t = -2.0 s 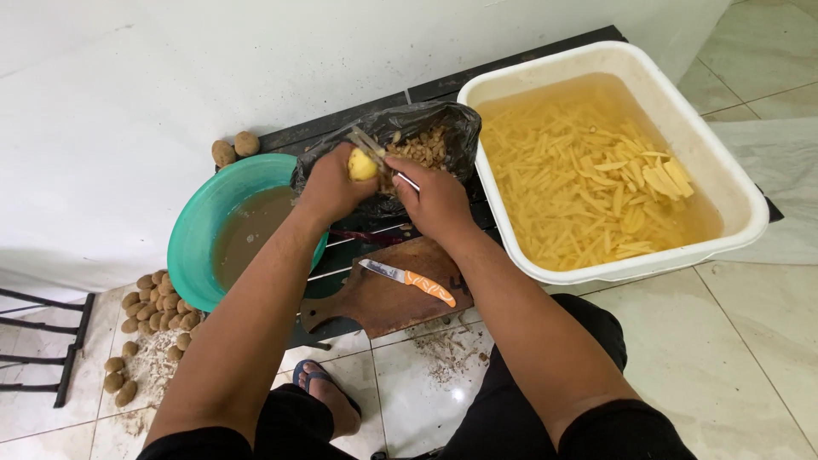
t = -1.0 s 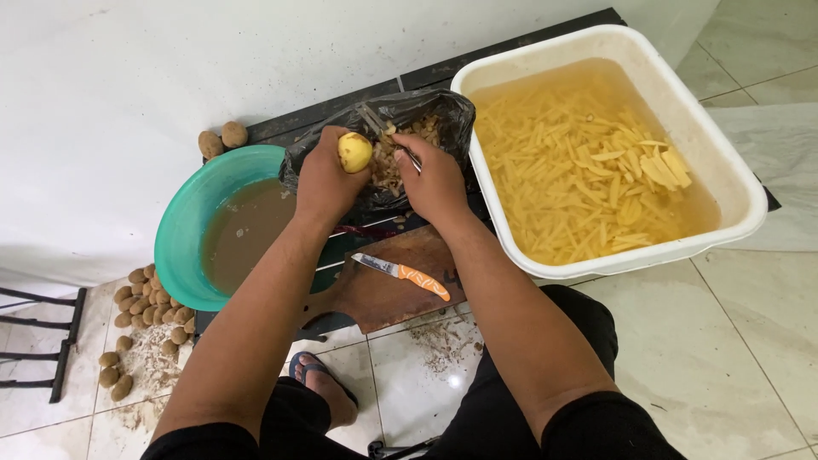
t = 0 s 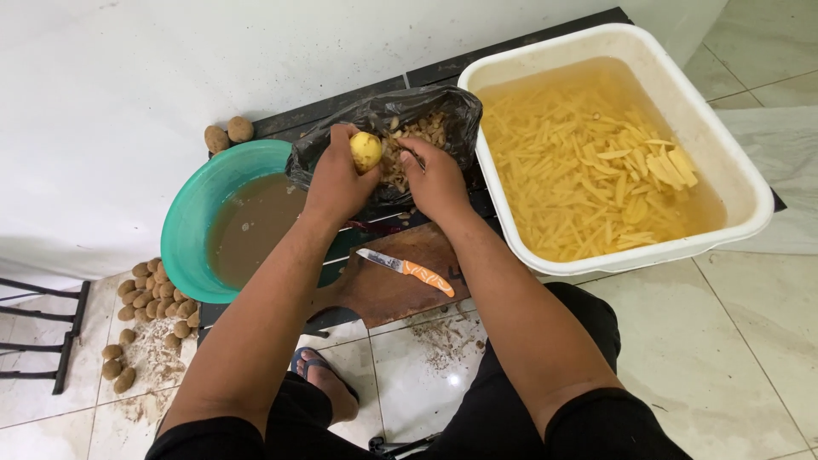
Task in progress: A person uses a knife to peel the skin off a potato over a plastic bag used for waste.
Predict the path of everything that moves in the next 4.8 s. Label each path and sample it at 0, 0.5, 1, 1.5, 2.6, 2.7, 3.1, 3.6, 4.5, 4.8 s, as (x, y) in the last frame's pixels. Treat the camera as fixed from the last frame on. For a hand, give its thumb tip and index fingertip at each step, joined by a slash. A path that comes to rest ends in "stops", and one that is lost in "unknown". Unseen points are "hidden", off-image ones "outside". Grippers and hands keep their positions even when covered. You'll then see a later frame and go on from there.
peeled yellow potato: (366, 149) (368, 149) (359, 135) (354, 130) (365, 143) (366, 144) (365, 148) (350, 144) (347, 137) (353, 135)
left hand: (381, 168)/(358, 139) (383, 170)/(363, 139) (380, 152)/(359, 124) (368, 145)/(349, 114) (372, 163)/(362, 131) (370, 166)/(360, 132) (367, 168)/(356, 135) (370, 156)/(350, 126) (361, 126)/(359, 136) (356, 131)/(349, 121)
right hand: (407, 150)/(401, 134) (396, 155)/(391, 138) (397, 161)/(389, 140) (400, 161)/(395, 138) (404, 155)/(392, 132) (412, 148)/(405, 125) (407, 150)/(399, 134) (412, 155)/(412, 118) (413, 157)/(410, 130) (417, 158)/(414, 129)

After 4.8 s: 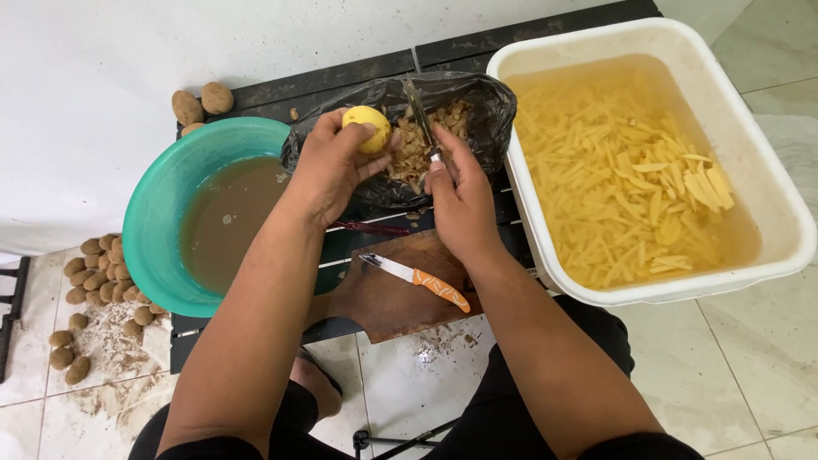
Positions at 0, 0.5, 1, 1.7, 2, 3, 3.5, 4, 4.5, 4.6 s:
peeled yellow potato: (367, 129) (337, 151) (331, 148) (346, 123) (342, 125) (369, 140) (378, 136) (373, 138) (365, 142) (368, 146)
metal vegetable peeler: (426, 129) (411, 135) (370, 159) (381, 128) (374, 132) (391, 117) (401, 122) (393, 136) (392, 132) (385, 127)
left hand: (374, 126)/(359, 110) (342, 156)/(325, 133) (311, 138)/(335, 128) (333, 107)/(360, 106) (325, 94)/(360, 114) (341, 108)/(372, 129) (350, 109)/(381, 120) (393, 147)/(381, 117) (394, 159)/(369, 134) (391, 167)/(370, 134)
right hand: (443, 163)/(439, 127) (428, 160)/(415, 126) (402, 189)/(375, 156) (410, 161)/(386, 126) (397, 162)/(374, 135) (415, 152)/(397, 119) (423, 153)/(404, 122) (419, 166)/(401, 126) (414, 170)/(390, 135) (411, 158)/(392, 124)

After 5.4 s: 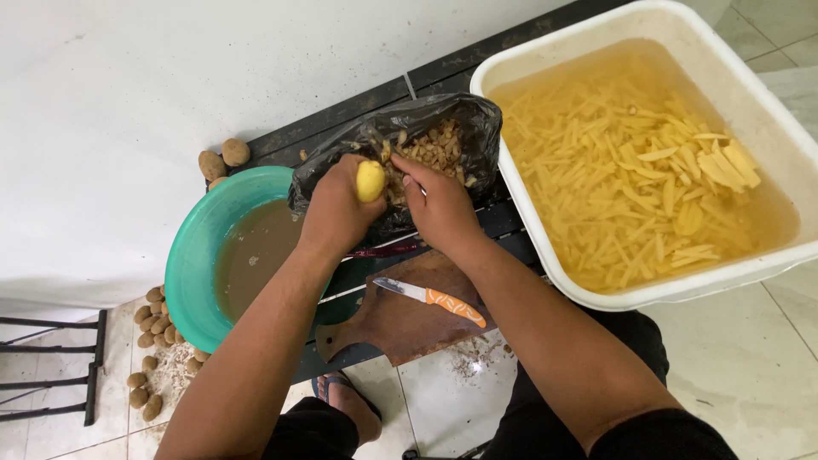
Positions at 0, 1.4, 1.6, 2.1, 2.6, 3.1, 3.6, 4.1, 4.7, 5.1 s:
peeled yellow potato: (369, 180) (361, 170) (358, 169) (365, 174) (375, 172) (361, 168) (366, 169) (371, 166) (371, 168) (361, 162)
metal vegetable peeler: (392, 160) (400, 157) (385, 176) (392, 157) (402, 154) (387, 168) (403, 147) (396, 150) (395, 163) (391, 166)
left hand: (384, 201)/(367, 170) (376, 189)/(356, 155) (373, 185)/(351, 146) (385, 194)/(359, 153) (393, 191)/(369, 156) (387, 186)/(356, 151) (388, 188)/(365, 157) (388, 182)/(369, 156) (387, 181)/(366, 144) (384, 176)/(365, 143)
right hand: (410, 175)/(393, 154) (418, 184)/(401, 153) (413, 210)/(393, 184) (414, 182)/(397, 157) (423, 172)/(409, 149) (415, 199)/(392, 171) (425, 177)/(406, 149) (417, 183)/(397, 154) (419, 192)/(399, 166) (420, 193)/(397, 165)

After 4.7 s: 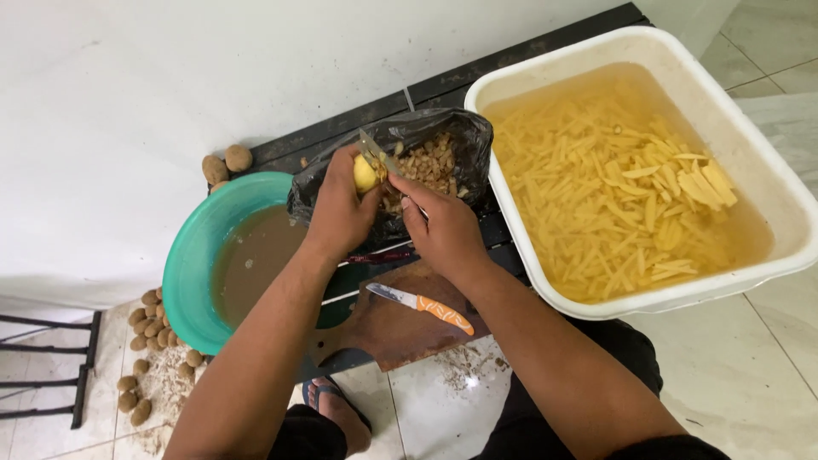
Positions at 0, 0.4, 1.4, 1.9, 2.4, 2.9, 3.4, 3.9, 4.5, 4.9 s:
peeled yellow potato: (367, 172) (357, 166) (380, 199) (359, 179) (365, 192) (358, 174) (377, 202) (371, 194) (288, 225) (285, 250)
metal vegetable peeler: (390, 169) (386, 172) (406, 172) (418, 166) (377, 177) (382, 177) (411, 154) (412, 175) (437, 173) (450, 218)
left hand: (381, 186)/(362, 150) (379, 180)/(362, 148) (375, 222)/(394, 166) (361, 203)/(356, 157) (387, 199)/(366, 180) (383, 187)/(359, 162) (386, 224)/(384, 145) (372, 215)/(372, 151) (299, 225)/(300, 207) (314, 258)/(281, 232)
right hand: (412, 197)/(394, 171) (413, 198)/(391, 171) (415, 199)/(411, 170) (428, 194)/(424, 162) (396, 206)/(377, 181) (403, 202)/(383, 175) (429, 184)/(425, 145) (428, 204)/(420, 167) (443, 206)/(444, 173) (448, 234)/(446, 203)

